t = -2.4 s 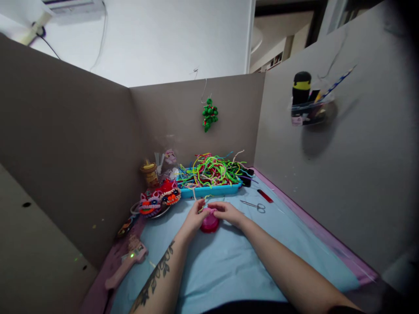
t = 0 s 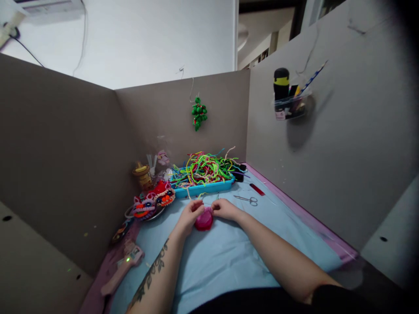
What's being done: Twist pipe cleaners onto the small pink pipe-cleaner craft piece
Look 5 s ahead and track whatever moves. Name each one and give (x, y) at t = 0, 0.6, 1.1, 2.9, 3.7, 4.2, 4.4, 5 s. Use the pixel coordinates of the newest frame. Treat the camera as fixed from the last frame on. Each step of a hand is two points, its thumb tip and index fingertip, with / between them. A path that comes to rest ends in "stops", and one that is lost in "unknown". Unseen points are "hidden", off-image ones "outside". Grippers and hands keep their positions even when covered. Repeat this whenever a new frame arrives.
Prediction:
light pink pipe cleaner: hidden hidden hidden hidden (194, 198) (196, 198) (196, 193) (184, 196)
left hand: (204, 206)/(203, 203) (207, 209)/(204, 203) (205, 209)/(206, 205) (209, 214)/(203, 196) (185, 196)/(185, 191) (185, 198)/(184, 200) (173, 195)/(172, 197) (160, 197)/(160, 197)

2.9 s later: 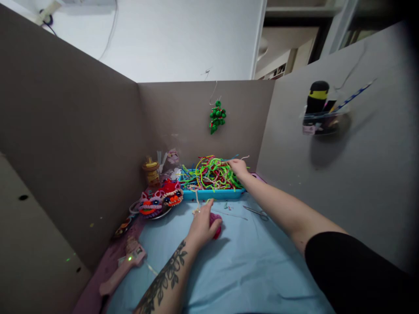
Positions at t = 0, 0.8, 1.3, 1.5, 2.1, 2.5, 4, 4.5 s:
light pink pipe cleaner: hidden (205, 202) (207, 203) (207, 197) (194, 198) (209, 204) stops
left hand: (219, 222)/(214, 202) (197, 199)/(196, 193) (197, 201)/(196, 203) (185, 196)/(183, 198) (169, 195)/(169, 196) (191, 197)/(190, 199) (203, 204)/(202, 198) (211, 210)/(211, 208)

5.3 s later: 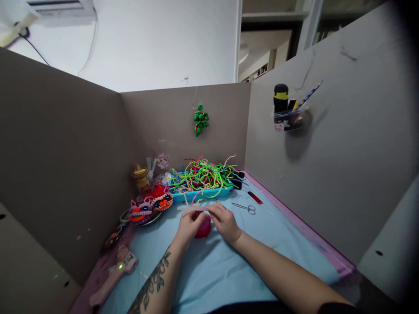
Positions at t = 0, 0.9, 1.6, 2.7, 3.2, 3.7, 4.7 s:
light pink pipe cleaner: (195, 202) (193, 203) (192, 203) (192, 203) (192, 203) (193, 203) (198, 216)
left hand: (205, 213)/(206, 212) (203, 212)/(205, 212) (204, 216)/(208, 217) stops
right hand: (212, 213)/(204, 209) (211, 215)/(204, 211) (207, 215)/(202, 213) (213, 209)/(211, 212) (212, 211)/(212, 213) (211, 213)/(212, 214) (210, 218)/(209, 220)

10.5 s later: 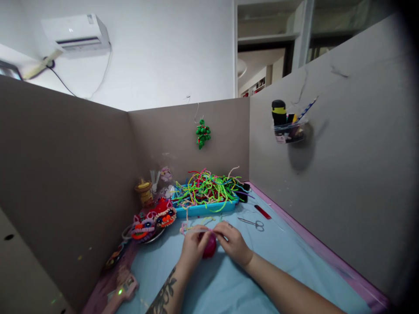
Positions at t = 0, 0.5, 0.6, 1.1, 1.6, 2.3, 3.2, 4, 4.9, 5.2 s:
right hand: (217, 233)/(212, 234) (217, 230)/(213, 232) (218, 229)/(215, 231) (218, 231)/(216, 232) (216, 233)/(210, 232) (220, 226)/(218, 227) (220, 232)/(220, 236) (217, 234)/(210, 233) (220, 231)/(219, 232) (221, 232)/(221, 234)

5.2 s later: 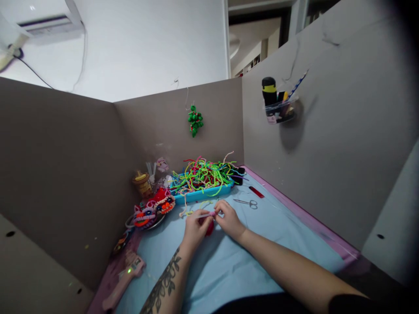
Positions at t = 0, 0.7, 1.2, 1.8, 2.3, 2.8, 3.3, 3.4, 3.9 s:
right hand: (217, 213)/(217, 215) (212, 214)/(206, 214) (214, 212)/(213, 215) (217, 213)/(216, 215) (212, 217)/(210, 212) (213, 213)/(210, 215) (216, 213)/(214, 213) (216, 213)/(215, 214) (216, 214)/(217, 216)

